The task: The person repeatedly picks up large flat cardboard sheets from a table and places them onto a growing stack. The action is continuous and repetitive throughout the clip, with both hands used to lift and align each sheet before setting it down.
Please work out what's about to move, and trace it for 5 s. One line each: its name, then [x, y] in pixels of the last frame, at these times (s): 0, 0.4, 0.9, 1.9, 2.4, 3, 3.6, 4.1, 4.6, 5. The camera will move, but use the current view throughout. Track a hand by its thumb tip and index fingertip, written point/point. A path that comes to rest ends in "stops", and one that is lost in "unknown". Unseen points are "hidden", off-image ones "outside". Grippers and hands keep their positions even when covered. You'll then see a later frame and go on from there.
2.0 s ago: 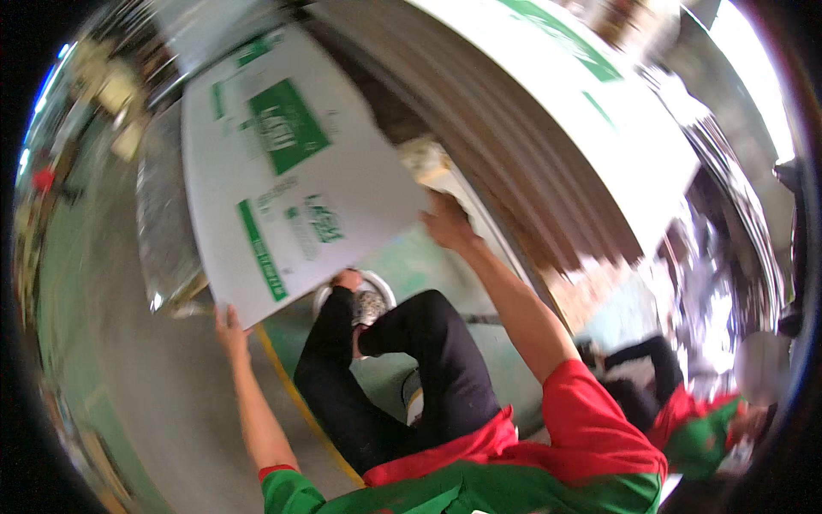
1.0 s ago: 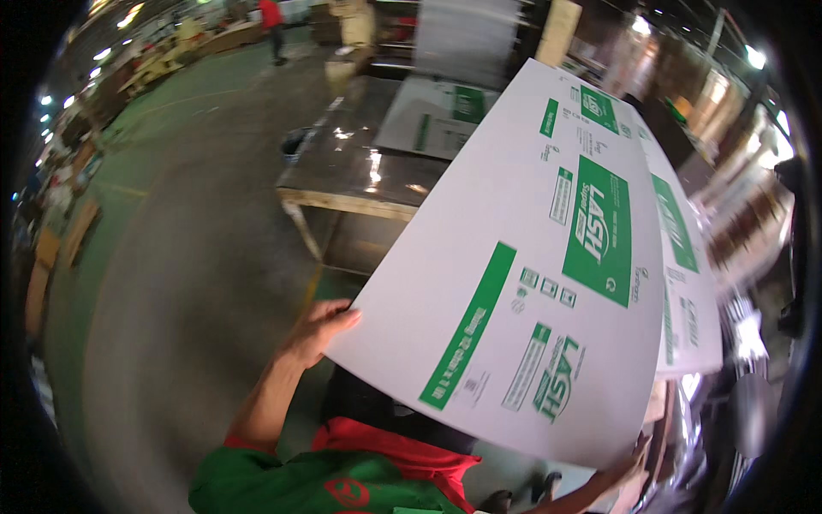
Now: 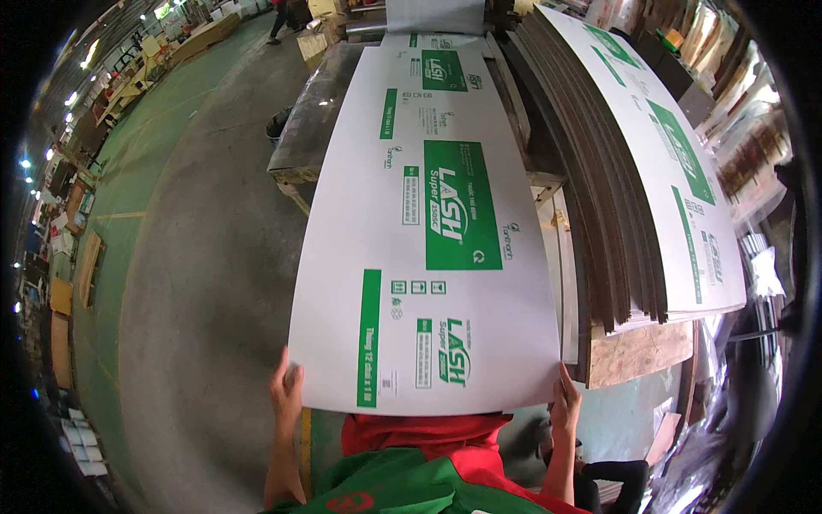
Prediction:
white cardboard sheet with green print: [430, 212] [447, 162] [455, 123] [553, 128] [553, 128] hidden hidden hidden hidden hidden
white cardboard sheet with green print: [661, 161] [661, 161] [661, 161] [677, 191] [679, 165] [456, 234] [452, 159] [454, 127] [445, 113] [445, 113]
white cardboard sheet with green print: hidden hidden hidden hidden [659, 165] [659, 165] [659, 165] [659, 165] [660, 164] [577, 217]
left hand: [299, 368]/[287, 350] [306, 321]/[295, 306] [333, 231]/[321, 224] [564, 286]/[568, 285] [649, 238]/[653, 258] [286, 368]/[293, 361] [326, 297]/[327, 297] [347, 207]/[340, 208] [519, 298]/[517, 284] [416, 324]/[426, 307]
right hand: [558, 383]/[561, 365] [557, 349]/[558, 336] [547, 250]/[547, 247] [633, 309]/[651, 303] [685, 273]/[687, 258] [602, 392]/[608, 380] [549, 325]/[554, 325] [530, 232]/[537, 229] [676, 286]/[682, 275] [676, 425]/[692, 419]

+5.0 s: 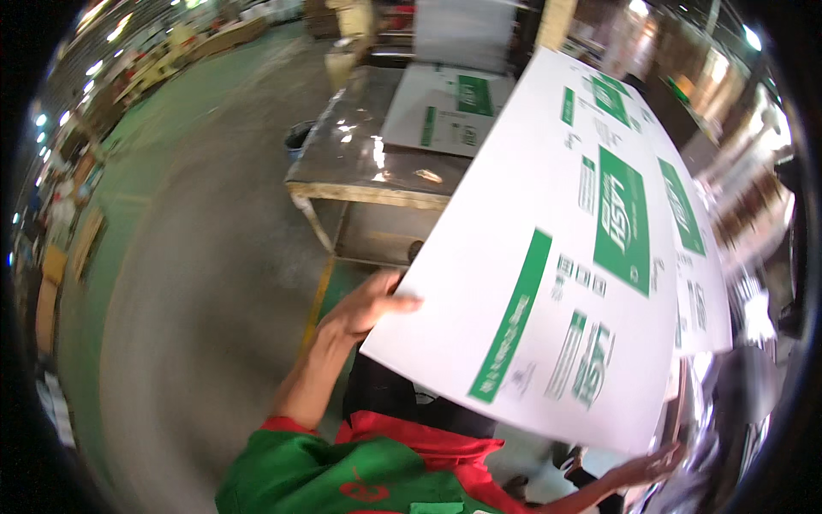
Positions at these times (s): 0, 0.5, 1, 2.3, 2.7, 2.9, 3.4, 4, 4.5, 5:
white cardboard sheet with green print: [578, 238] [421, 213] [424, 234] [464, 217] [435, 133] [435, 133] [435, 133] [435, 133] [435, 133] hidden
white cardboard sheet with green print: [691, 231] [691, 231] [691, 231] [691, 231] [701, 315] [593, 337] [456, 337] [426, 342] [435, 372] [451, 259]
left hand: [426, 302]/[435, 292] [289, 337]/[279, 311] [275, 372]/[268, 353] [380, 303]/[373, 286] [459, 414]/[466, 391] [412, 430]/[449, 409] [298, 440]/[292, 418] [298, 436]/[286, 412] [301, 461]/[289, 442] [324, 338]/[312, 327]
right hand: [669, 437]/[685, 432] [550, 367]/[554, 352] [535, 400]/[540, 389] [584, 395]/[615, 385] [684, 432]/[688, 424] outside [561, 470]/[568, 455] [533, 450]/[541, 434] [530, 477]/[534, 463] [536, 356]/[537, 345]

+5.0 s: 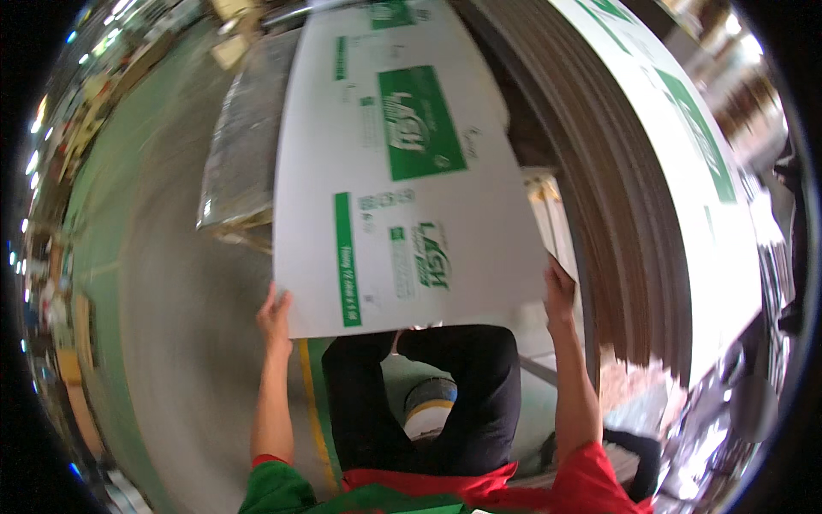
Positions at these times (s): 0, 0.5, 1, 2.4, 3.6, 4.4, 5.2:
white cardboard sheet with green print: [396, 154] [484, 160] [484, 160] [484, 160] hidden hidden hidden
white cardboard sheet with green print: [670, 148] [684, 180] [656, 240] [417, 316] hidden hidden hidden
white cardboard sheet with green print: hidden hidden [746, 263] [746, 263] [724, 353] [723, 424] [704, 415]
left hand: [286, 296]/[275, 286] [411, 280]/[408, 265] [482, 395]/[484, 390] [317, 463]/[298, 442] [453, 437]/[445, 415] [643, 495]/[645, 458] [589, 487]/[577, 469]
right hand: [546, 268]/[545, 254] [706, 306]/[698, 320] [715, 412]/[716, 411] [570, 432]/[573, 419] [610, 468]/[642, 456] outside [717, 429]/[717, 417]

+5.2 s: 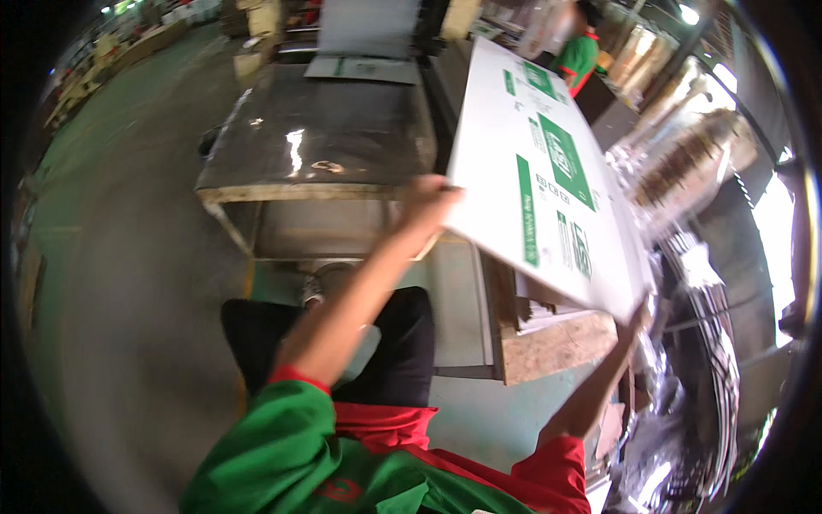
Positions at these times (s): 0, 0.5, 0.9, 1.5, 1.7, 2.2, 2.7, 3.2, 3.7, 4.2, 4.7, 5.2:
white cardboard sheet with green print: [546, 173] [352, 215] [358, 145] [381, 134] [381, 134] [381, 134] [381, 134] [381, 134] hidden hidden hidden hidden
white cardboard sheet with green print: hidden [557, 194] [557, 194] [557, 194] [571, 212] [575, 203] [368, 244] [302, 290] [337, 164] [348, 164] [320, 83] [320, 83]
white cardboard sheet with green print: hidden hidden hidden hidden hidden [547, 198] [547, 198] [547, 198] [547, 198] [547, 198] [552, 206] [354, 243]
left hand: [459, 208]/[449, 210] [213, 382]/[208, 375] [239, 261]/[241, 265] [455, 265]/[445, 276] [540, 306]/[517, 321] [580, 252]/[575, 261] [185, 373]/[189, 359] [218, 458]/[220, 456] [230, 326]/[231, 336] [298, 241]/[283, 247] [471, 271]/[463, 294] [213, 401]/[220, 401]
right hand: [626, 284]/[624, 283] [474, 369]/[475, 355] [452, 263]/[455, 254] [411, 297]/[418, 285] [458, 380]/[457, 374] [667, 341]/[670, 336] [575, 382]/[586, 360] [469, 437]/[469, 423] [465, 325]/[463, 319] [431, 256]/[438, 256] [583, 413]/[578, 402] [524, 392]/[527, 377]

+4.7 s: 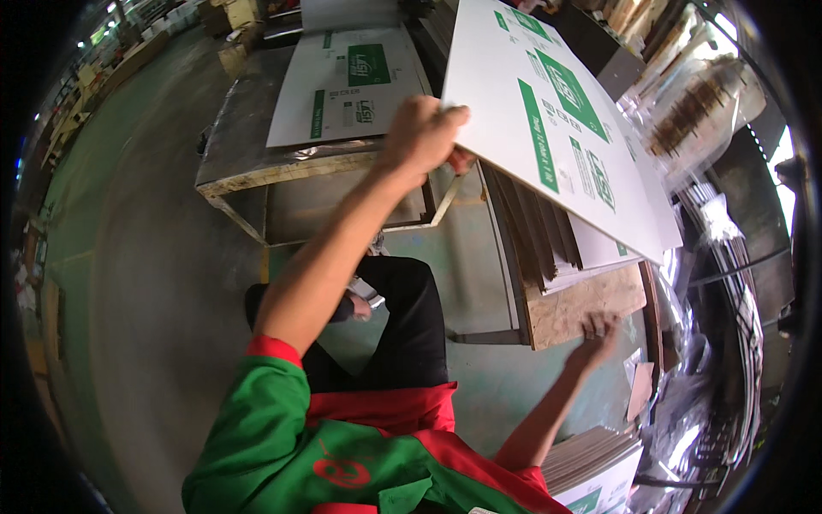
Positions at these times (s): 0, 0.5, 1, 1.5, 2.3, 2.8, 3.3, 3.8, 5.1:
white cardboard sheet with green print: [550, 109] [366, 147] [334, 163] [333, 191] [346, 89] [338, 60] [338, 60] [338, 60] hidden
white cardboard sheet with green print: [649, 206] [649, 206] [649, 206] [649, 206] [649, 206] [548, 95] [553, 103] [276, 128] [320, 98]
left hand: [464, 118]/[463, 149] [229, 310]/[237, 314] [236, 320]/[226, 305] [240, 395]/[231, 381] [249, 220]/[240, 220] [359, 215]/[367, 221] [508, 165]/[496, 186] [233, 313]/[242, 290] [246, 267]/[238, 264]
right hand: [612, 320]/[605, 310] [546, 287]/[548, 274] [490, 294]/[492, 281] [517, 370]/[517, 354] [463, 202]/[466, 196] [570, 199]/[583, 183] [623, 214]/[631, 214] [590, 326]/[591, 328] [476, 252]/[472, 249]

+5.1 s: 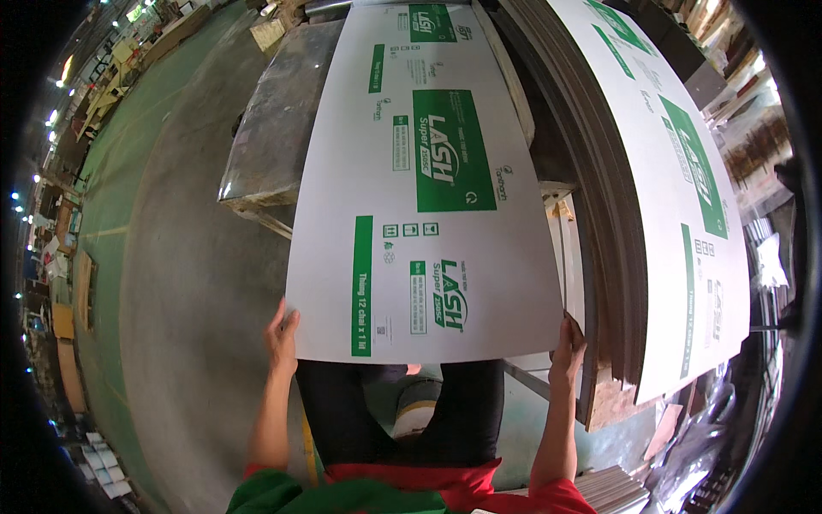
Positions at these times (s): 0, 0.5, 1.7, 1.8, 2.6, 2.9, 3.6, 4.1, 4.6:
white cardboard sheet with green print: [426, 167] [395, 22] [395, 22] [395, 22] [395, 22] hidden hidden hidden hidden
white cardboard sheet with green print: [674, 173] [674, 173] [377, 259] [376, 265] [367, 252] [367, 159] hidden hidden hidden
white cardboard sheet with green print: hidden hidden [671, 158] [671, 158] [671, 158] [671, 158] [672, 165] [638, 158] [469, 192]
left hand: [297, 313]/[287, 300] [507, 299]/[501, 287] [277, 402]/[278, 388] [283, 407]/[277, 389] [267, 434]/[254, 411] [270, 341]/[259, 326] [340, 245]/[327, 222] [564, 292]/[555, 281] [282, 418]/[290, 417]
right hand: [565, 320]/[561, 312] [529, 303]/[528, 291] [567, 378]/[565, 364] [560, 385]/[559, 371] [547, 441]/[551, 426] [550, 355]/[552, 340] [649, 301]/[654, 279] [654, 305]/[663, 283] [623, 431]/[625, 417]

